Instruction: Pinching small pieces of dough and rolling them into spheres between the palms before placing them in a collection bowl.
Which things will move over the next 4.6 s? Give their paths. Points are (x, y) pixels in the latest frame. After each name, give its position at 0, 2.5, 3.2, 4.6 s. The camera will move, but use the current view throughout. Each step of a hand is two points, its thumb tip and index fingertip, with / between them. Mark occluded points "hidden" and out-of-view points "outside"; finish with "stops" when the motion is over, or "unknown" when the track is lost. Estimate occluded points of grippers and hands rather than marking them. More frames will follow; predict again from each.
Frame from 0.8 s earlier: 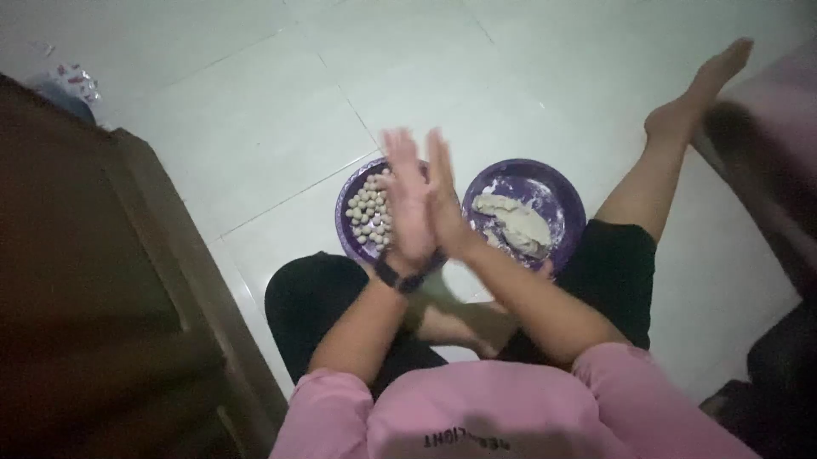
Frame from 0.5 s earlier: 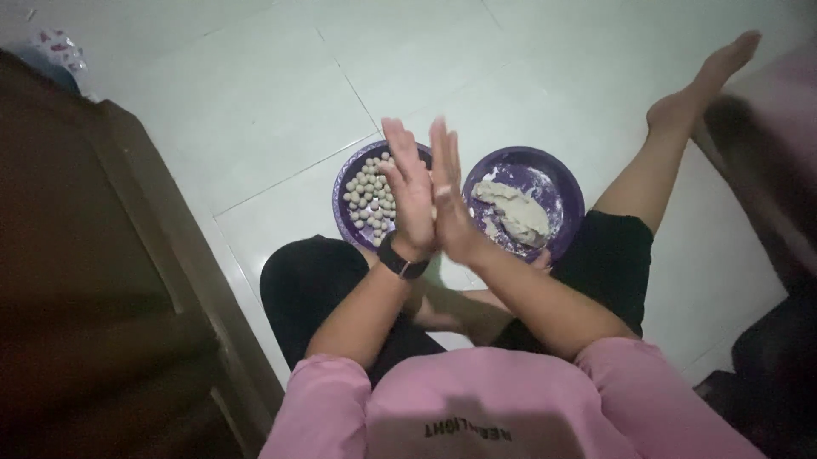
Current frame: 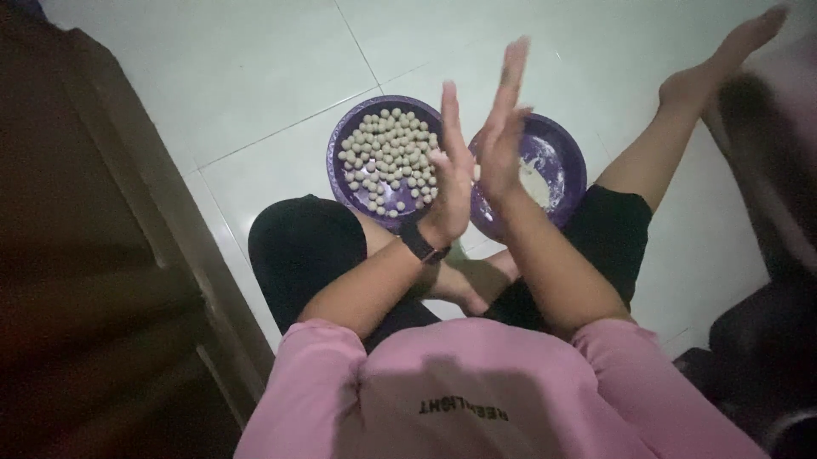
small dough ball: (476, 172) (483, 192) (465, 202) (476, 194)
left hand: (433, 163)/(448, 94) (450, 177)/(457, 104) (433, 153)/(431, 95) (431, 142)/(450, 93)
right hand: (518, 116)/(521, 51) (526, 155)/(515, 86) (507, 192)/(477, 112) (497, 164)/(494, 104)

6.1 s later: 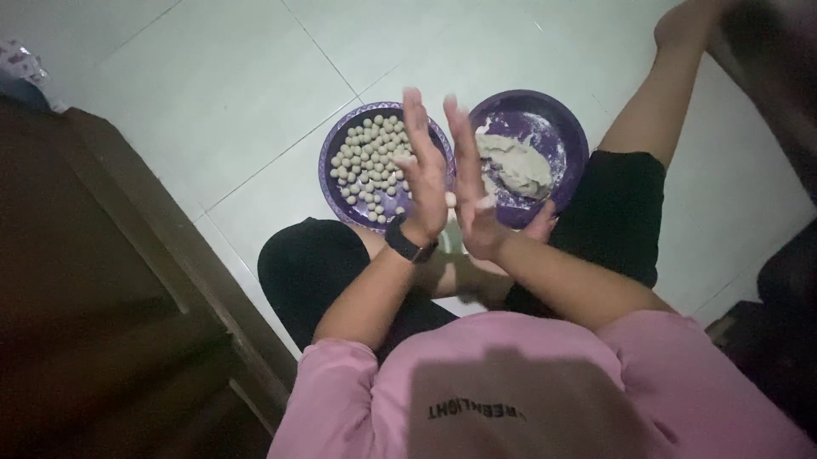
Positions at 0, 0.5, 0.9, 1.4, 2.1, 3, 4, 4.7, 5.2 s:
small dough ball: (451, 199) (459, 192) (463, 190) (466, 176) (441, 185) hidden hidden hidden hidden
left hand: (400, 165)/(408, 96) (396, 174)/(412, 93) (413, 176)/(420, 96) (418, 165)/(430, 97) (379, 150)/(396, 85) (365, 136)/(379, 112) (506, 183)/(509, 176) (494, 179)/(496, 183) (508, 178)/(512, 172)
right hand: (493, 191)/(467, 101) (501, 155)/(479, 75) (515, 147)/(497, 56) (491, 143)/(481, 79) (464, 173)/(445, 111) (421, 91)/(420, 61) (539, 178)/(543, 176) (515, 184)/(516, 184) (518, 178)/(518, 172)

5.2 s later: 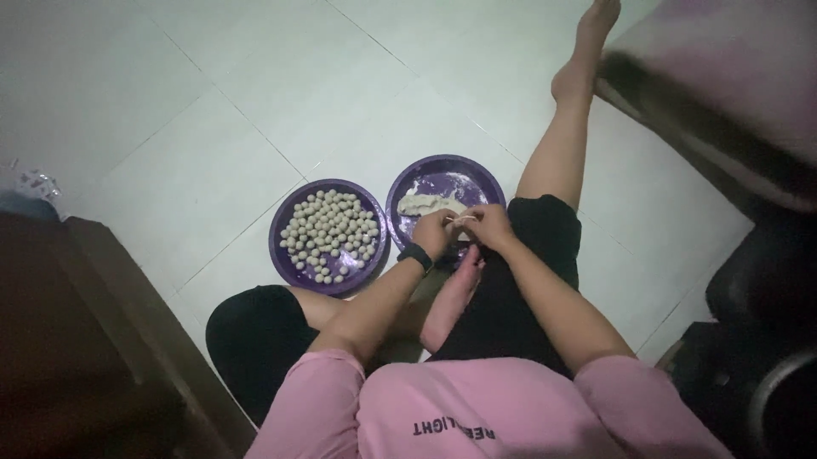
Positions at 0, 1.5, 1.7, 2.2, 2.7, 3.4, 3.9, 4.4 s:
small dough ball: (461, 221) (358, 230) hidden hidden hidden (370, 225) (372, 237) hidden
left hand: (453, 226)/(456, 220) (331, 211)/(337, 192) (326, 183)/(338, 163) (328, 189)/(334, 166) (317, 212)/(324, 170) (322, 234)/(323, 177) (338, 238)/(329, 179) (330, 216)/(324, 176)
right hand: (466, 223)/(464, 219) (360, 238)/(359, 227) (344, 237)/(340, 230) (334, 183)/(321, 143) (348, 201)/(322, 163) (376, 181)/(356, 136) (389, 189)/(361, 140) (387, 223)/(349, 161)

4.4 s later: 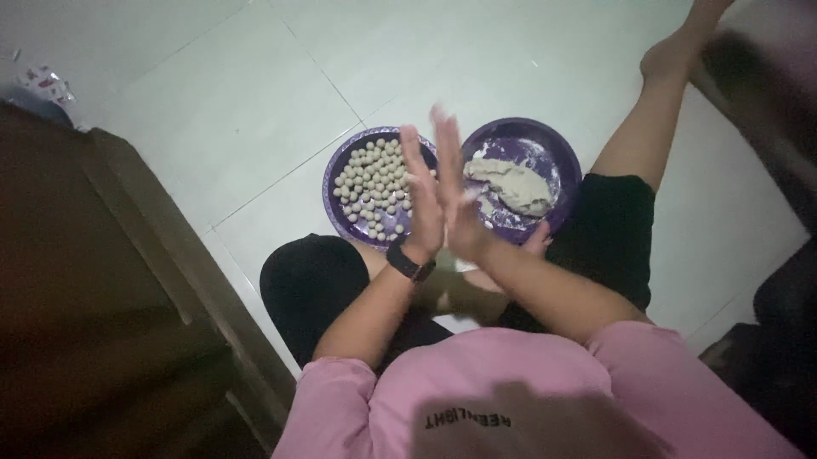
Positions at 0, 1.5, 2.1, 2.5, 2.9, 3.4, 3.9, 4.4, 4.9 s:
small dough ball: hidden (454, 208) (449, 212) (445, 215) (441, 218) (440, 218) (457, 206) (451, 209) (451, 210)
left hand: (406, 172)/(402, 128) (444, 181)/(409, 135) (392, 194)/(395, 139) (403, 201)/(409, 142) (396, 200)/(401, 133) (411, 213)/(406, 134) (414, 217)/(405, 134) (410, 219)/(402, 135) (401, 218)/(392, 132)
right hand: (478, 189)/(440, 114) (478, 151)/(465, 96) (467, 186)/(449, 115) (473, 184)/(454, 110) (479, 180)/(456, 110) (468, 191)/(451, 129) (478, 185)/(470, 115) (483, 198)/(473, 116) (477, 196)/(466, 119)

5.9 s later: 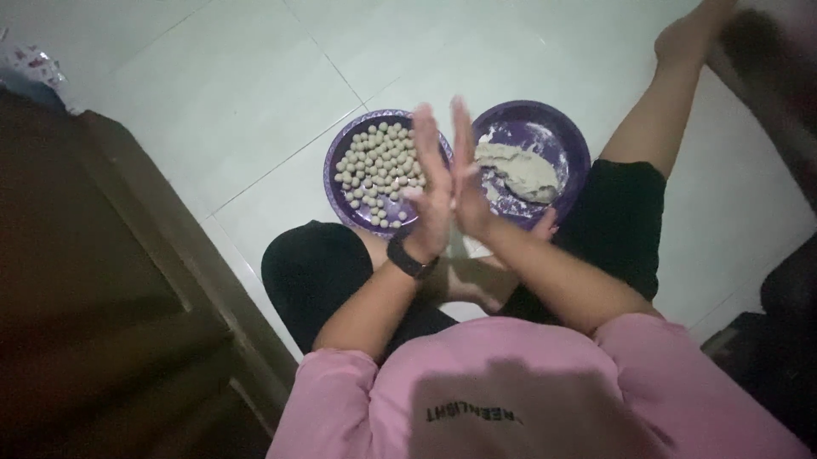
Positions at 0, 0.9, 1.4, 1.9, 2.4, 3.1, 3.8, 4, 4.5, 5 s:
small dough ball: (453, 204) (469, 200) (454, 200) (441, 217) (441, 215) (444, 219) (458, 203) (443, 222) (446, 215) (449, 210)
left hand: (403, 200)/(409, 117) (420, 207)/(428, 131) (405, 202)/(411, 122) (389, 193)/(395, 116) (396, 224)/(386, 123) (426, 216)/(379, 128) (420, 245)/(408, 138) (396, 230)/(388, 129) (399, 226)/(393, 123) (387, 244)/(398, 132)
right hand: (493, 177)/(478, 88) (497, 179)/(484, 94) (497, 176)/(468, 85) (481, 203)/(452, 110) (481, 197)/(456, 111) (477, 208)/(460, 117) (496, 210)/(459, 119) (484, 189)/(454, 117) (486, 187)/(449, 125) (496, 189)/(453, 106)

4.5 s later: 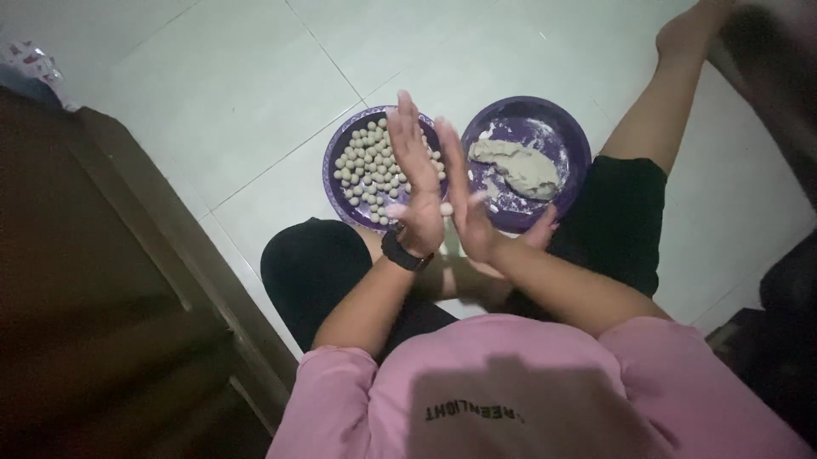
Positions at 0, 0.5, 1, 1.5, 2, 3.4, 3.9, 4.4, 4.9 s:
small dough ball: (446, 209) (449, 203) (452, 212) (452, 213) (452, 197) (438, 178) hidden hidden hidden
left hand: (398, 220)/(391, 115) (386, 239)/(396, 124) (393, 228)/(399, 119) (390, 183)/(396, 78) (405, 185)/(407, 115) (391, 166)/(426, 156) (437, 160)/(434, 154) (529, 174)/(541, 162) (529, 164)/(528, 168)
right hand: (487, 180)/(448, 116) (497, 183)/(452, 97) (496, 202)/(459, 113) (488, 195)/(455, 119) (482, 175)/(461, 108) (447, 145)/(445, 123) (512, 133)/(511, 133) (551, 180)/(556, 176) (550, 176)/(549, 176)

